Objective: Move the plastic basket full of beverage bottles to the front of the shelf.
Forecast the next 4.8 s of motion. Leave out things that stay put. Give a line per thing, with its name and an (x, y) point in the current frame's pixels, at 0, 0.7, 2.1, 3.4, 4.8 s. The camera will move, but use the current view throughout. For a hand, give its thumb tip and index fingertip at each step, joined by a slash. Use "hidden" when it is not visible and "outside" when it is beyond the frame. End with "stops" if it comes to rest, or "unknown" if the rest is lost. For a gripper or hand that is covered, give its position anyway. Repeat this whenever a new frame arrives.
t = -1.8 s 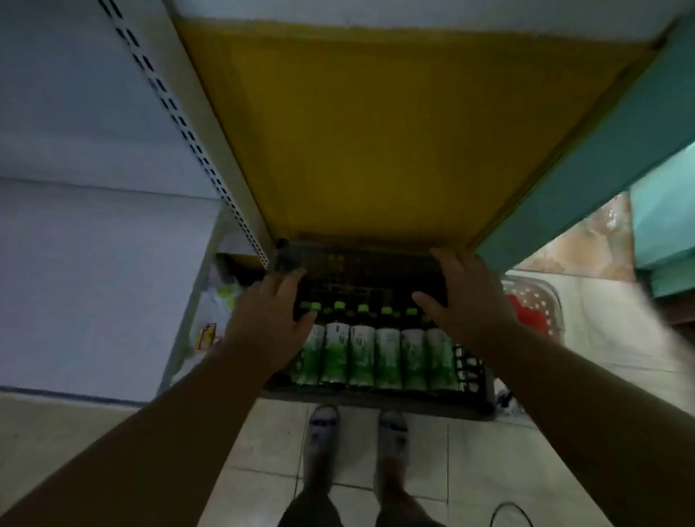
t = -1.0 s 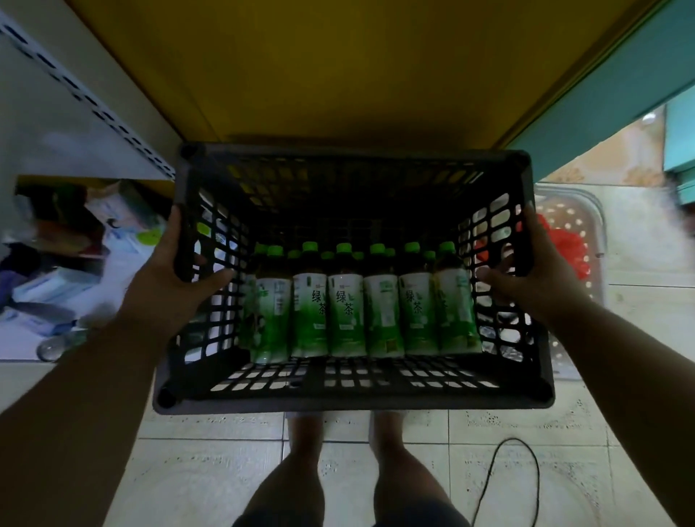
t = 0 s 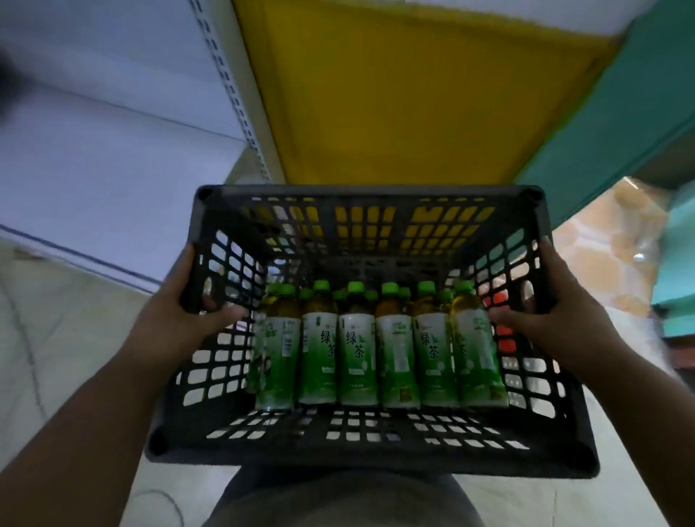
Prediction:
black plastic basket: (371, 326) outside outside hidden hidden
left hand: (245, 310)/(196, 238) outside unknown
right hand: (492, 317)/(539, 233) outside outside unknown

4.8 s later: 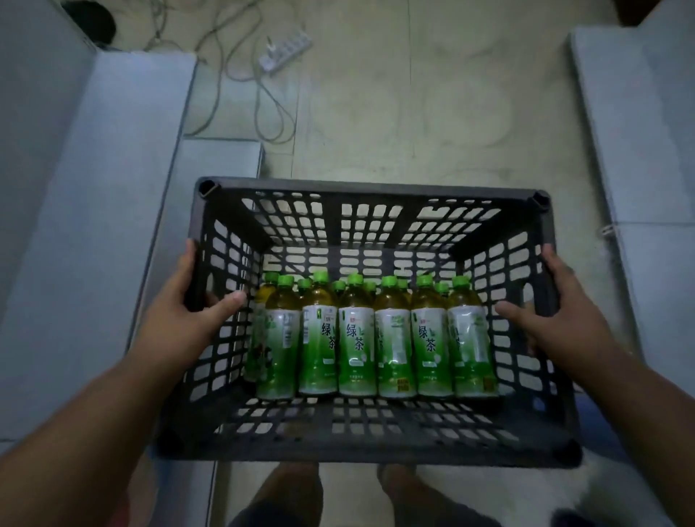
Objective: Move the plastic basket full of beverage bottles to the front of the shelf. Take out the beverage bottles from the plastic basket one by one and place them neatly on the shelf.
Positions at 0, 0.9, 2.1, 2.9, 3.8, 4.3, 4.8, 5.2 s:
black plastic basket: (371, 321) (346, 291) (355, 289) stops
green tea bottle: (318, 337) (318, 337) (321, 312) (307, 296) outside outside outside outside
left hand: (241, 293)/(185, 234) (283, 289)/(258, 260) (294, 308)/(261, 274) (292, 313)/(259, 274) (52, 451)/outside (57, 418)/outside (61, 415)/outside (66, 406)/(3, 398)
right hand: (498, 308)/(553, 238) (400, 282)/(424, 250) (301, 290)/(324, 290) (289, 287)/(300, 274) outside outside outside (24, 396)/outside

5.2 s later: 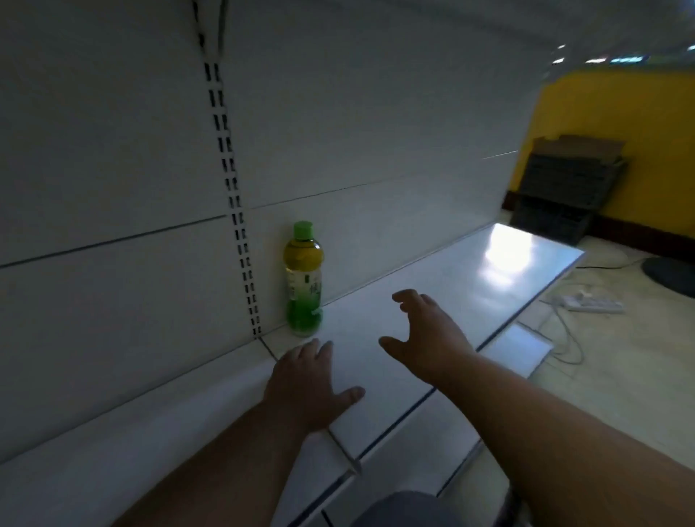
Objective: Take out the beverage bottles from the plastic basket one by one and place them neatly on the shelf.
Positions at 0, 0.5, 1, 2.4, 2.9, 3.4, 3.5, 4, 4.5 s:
green tea bottle: outside outside outside (415, 294) (383, 298) (354, 279) (352, 277) (331, 268) (331, 268)
left hand: (363, 383)/(328, 333) outside/(616, 463) outside/(561, 459) (414, 365)/(361, 308) (389, 366)/(323, 336) (389, 366)/(324, 336) (388, 367)/(324, 335) (389, 367)/(324, 336) (525, 395)/(500, 333)
right hand: (377, 339)/(393, 293) outside outside (400, 281)/(425, 242) (375, 300)/(391, 268) (352, 291)/(369, 279) (350, 288)/(366, 277) (344, 298)/(363, 266) (554, 388)/(571, 341)

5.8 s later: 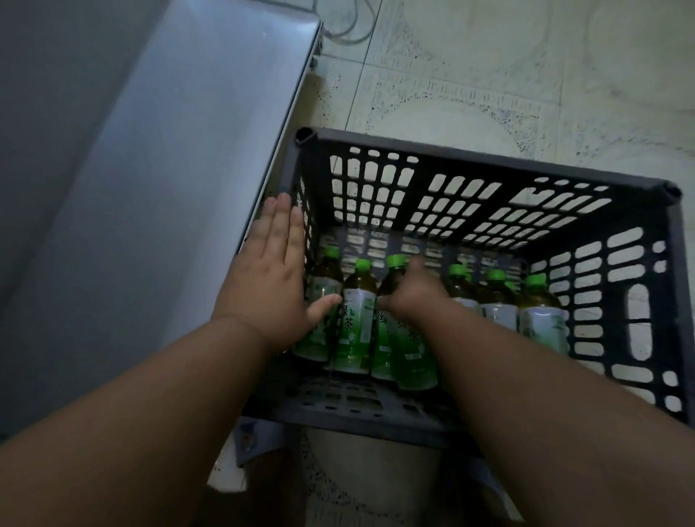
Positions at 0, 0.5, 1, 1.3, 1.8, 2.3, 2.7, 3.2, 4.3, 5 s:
green tea bottle: (462, 299) (462, 299) hidden hidden hidden hidden hidden hidden (447, 321) hidden
left hand: (343, 287)/(288, 200) (135, 295)/(20, 91) unknown

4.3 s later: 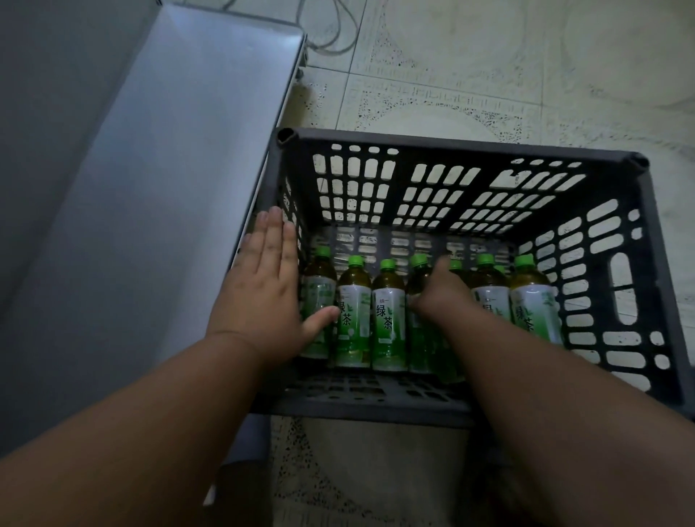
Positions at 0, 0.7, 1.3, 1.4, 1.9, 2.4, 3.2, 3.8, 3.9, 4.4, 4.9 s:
green tea bottle: (443, 321) hidden hidden hidden hidden outside outside stops
green tea bottle: (492, 299) (492, 299) (492, 299) (492, 299) (492, 299) (492, 299) (492, 299) (492, 299) (492, 299) (481, 276) (498, 253)

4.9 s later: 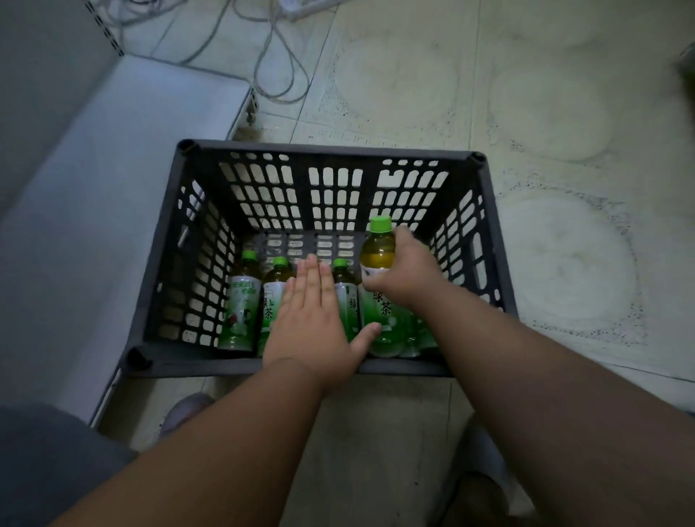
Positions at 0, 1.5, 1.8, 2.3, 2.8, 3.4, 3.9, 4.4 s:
green tea bottle: (383, 288) hidden outside outside hidden hidden hidden hidden
green tea bottle: (426, 331) (426, 331) (426, 331) (426, 331) (426, 331) (426, 331) (426, 331) (419, 273)
left hand: (377, 317)/(320, 256) outside outside outside outside (348, 327)/(307, 241) (387, 276)/(327, 223) (382, 269)/(326, 222)

